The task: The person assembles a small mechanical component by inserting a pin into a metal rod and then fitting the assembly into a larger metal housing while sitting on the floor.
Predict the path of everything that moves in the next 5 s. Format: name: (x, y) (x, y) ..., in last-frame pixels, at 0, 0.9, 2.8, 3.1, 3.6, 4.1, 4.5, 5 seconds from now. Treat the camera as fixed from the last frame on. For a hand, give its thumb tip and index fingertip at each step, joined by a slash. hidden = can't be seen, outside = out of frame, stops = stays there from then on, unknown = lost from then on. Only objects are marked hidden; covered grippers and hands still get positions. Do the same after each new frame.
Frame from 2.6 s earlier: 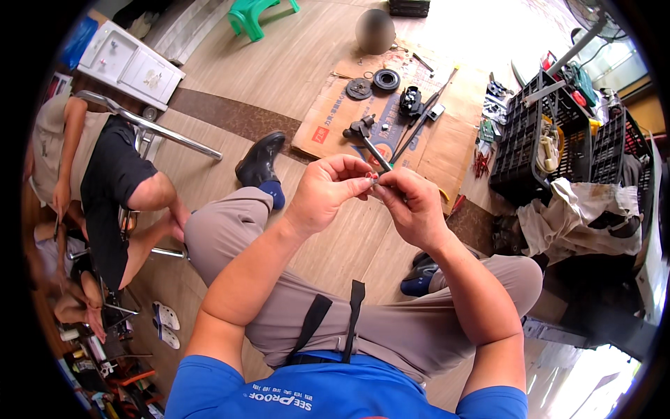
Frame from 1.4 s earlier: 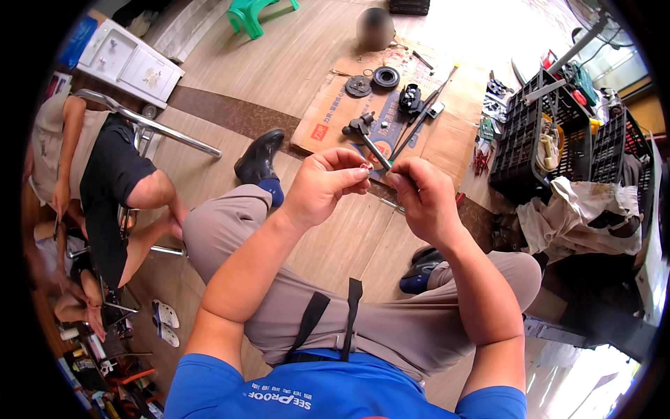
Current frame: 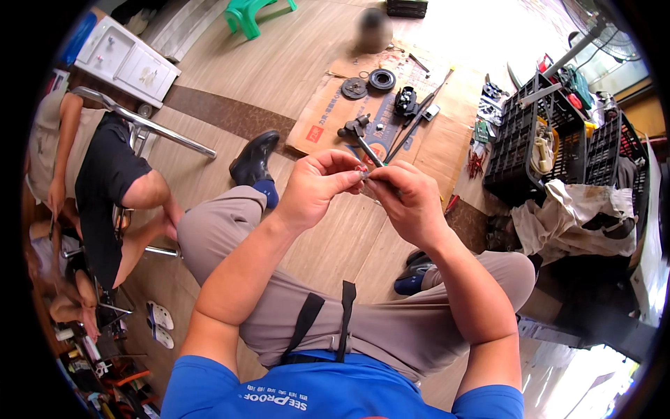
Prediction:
small red and metal component: (361, 171) (360, 167) (375, 187) (377, 193) (360, 167) (379, 193) (355, 162) (362, 173)
left hand: (354, 173)/(359, 164) (350, 171)/(355, 161) (370, 189)/(375, 182) (372, 195)/(375, 188) (355, 171)/(357, 164) (374, 196)/(379, 190) (349, 165)/(353, 160) (354, 174)/(360, 170)
right hand: (373, 185)/(373, 180) (377, 182)/(377, 179) (382, 183)/(383, 180) (384, 179)/(385, 179) (376, 196)/(376, 192) (405, 166)/(406, 164) (398, 179)/(398, 184) (371, 182)/(364, 157)

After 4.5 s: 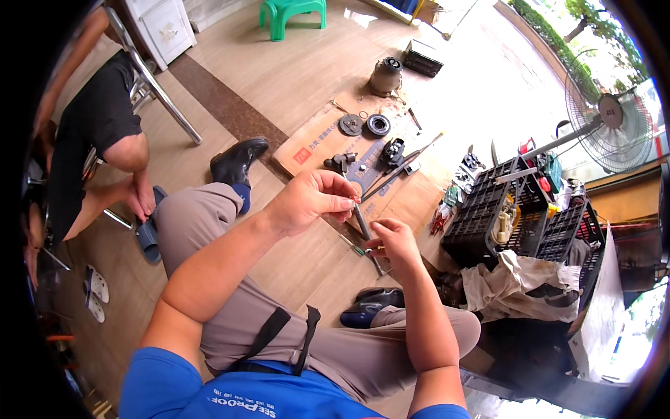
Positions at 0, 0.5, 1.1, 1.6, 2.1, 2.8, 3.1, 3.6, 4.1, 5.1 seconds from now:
small red and metal component: (355, 200) (358, 211) (361, 223) (363, 225) (363, 226) (369, 241) (356, 221) (337, 194) hidden hidden
left hand: (349, 201)/(354, 197) (352, 210)/(357, 208) (354, 223)/(360, 217) (356, 228)/(362, 222) (358, 227)/(363, 222) (362, 241)/(367, 236) (348, 221)/(355, 216) (335, 195)/(339, 192) (355, 195)/(359, 191) (356, 213)/(358, 209)
right hand: (376, 222)/(373, 226) (361, 220)/(360, 197) (369, 220)/(371, 217) (367, 223)/(369, 218) (375, 222)/(377, 217) (374, 227)/(375, 222) (360, 228)/(361, 224) (358, 220)/(357, 213) (366, 204)/(361, 205) (369, 221)/(371, 220)

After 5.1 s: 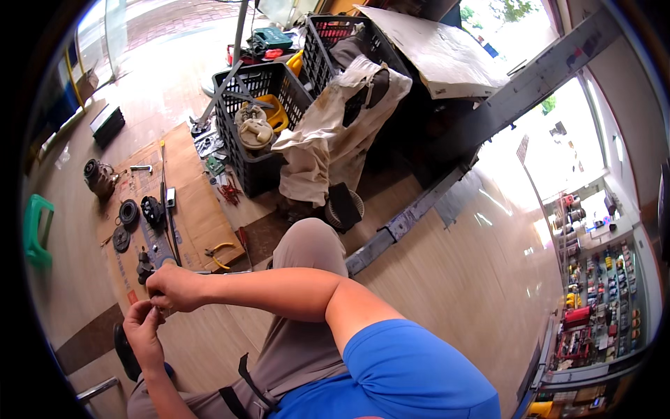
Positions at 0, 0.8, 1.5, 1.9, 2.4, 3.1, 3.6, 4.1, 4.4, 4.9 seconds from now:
small red and metal component: hidden (137, 305) (174, 314) (143, 308) (147, 306) (147, 306) (151, 305) (161, 308) (161, 310) (139, 305)
small thin grey piece: hidden hidden hidden (163, 296) (154, 309) (153, 310) hidden hidden hidden (145, 308)
left hand: (155, 306)/(153, 301) (135, 309)/(132, 301) (172, 318)/(170, 311) (143, 316)/(140, 308) (145, 311)/(144, 304) (145, 312)/(143, 303) (151, 311)/(149, 303) (160, 312)/(158, 305) (159, 315)/(158, 308) (137, 311)/(135, 304)
right hand: (157, 304)/(160, 298) (156, 309)/(159, 303) (159, 291)/(159, 286) (164, 296)/(171, 299) (157, 306)/(142, 296) (160, 310)/(157, 306) (162, 305)/(160, 303) (160, 305)/(158, 303) (158, 297)/(157, 292) (161, 312)/(151, 307)

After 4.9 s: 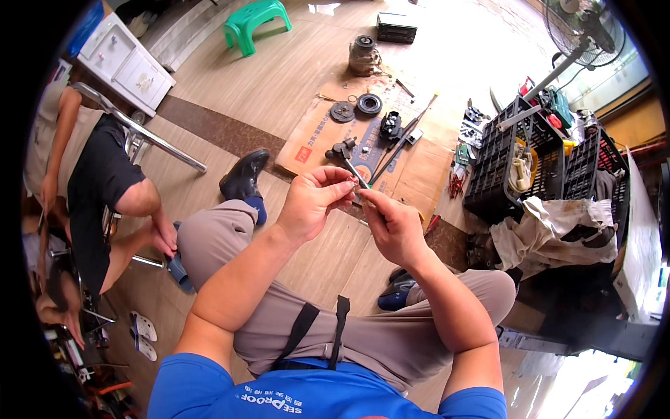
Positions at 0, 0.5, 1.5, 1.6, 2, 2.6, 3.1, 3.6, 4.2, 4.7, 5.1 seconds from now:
small red and metal component: (354, 181) (369, 205) (359, 187) (358, 187) (360, 190) (364, 195) (352, 186) (370, 213) (353, 183) (356, 186) (358, 191)
left hand: (346, 182)/(350, 177) (363, 209)/(368, 202) (353, 190)/(357, 185) (354, 190)/(357, 184) (355, 192)/(358, 186) (355, 198)/(361, 190) (347, 187)/(351, 181) (362, 216)/(368, 209) (347, 187)/(351, 180) (349, 190)/(353, 183) (353, 194)/(356, 187)
right hand: (368, 209)/(364, 197) (375, 201)/(375, 196) (366, 200)/(362, 179) (363, 201)/(360, 182) (366, 203)/(366, 197) (372, 196)/(370, 198) (362, 210)/(360, 197) (376, 191)/(374, 191) (383, 193)/(380, 180) (362, 203)/(358, 192) (365, 204)/(366, 199)

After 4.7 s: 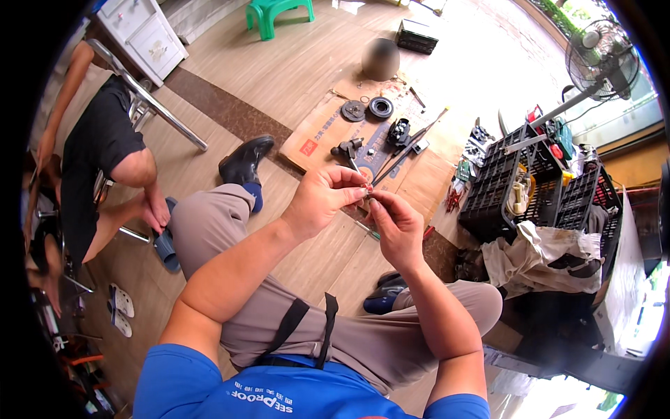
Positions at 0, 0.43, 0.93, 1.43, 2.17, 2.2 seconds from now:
small red and metal component: (368, 188) (369, 192) (378, 209) (367, 186) (370, 191) (366, 186)
left hand: (362, 190)/(366, 184) (365, 195)/(368, 188) (371, 212)/(378, 204) (361, 188)/(365, 181) stops
right hand: (372, 205)/(369, 193) (376, 207)/(377, 201) (383, 200)/(382, 200) (372, 213)/(371, 200) (382, 201)/(377, 205) (381, 203)/(375, 207)

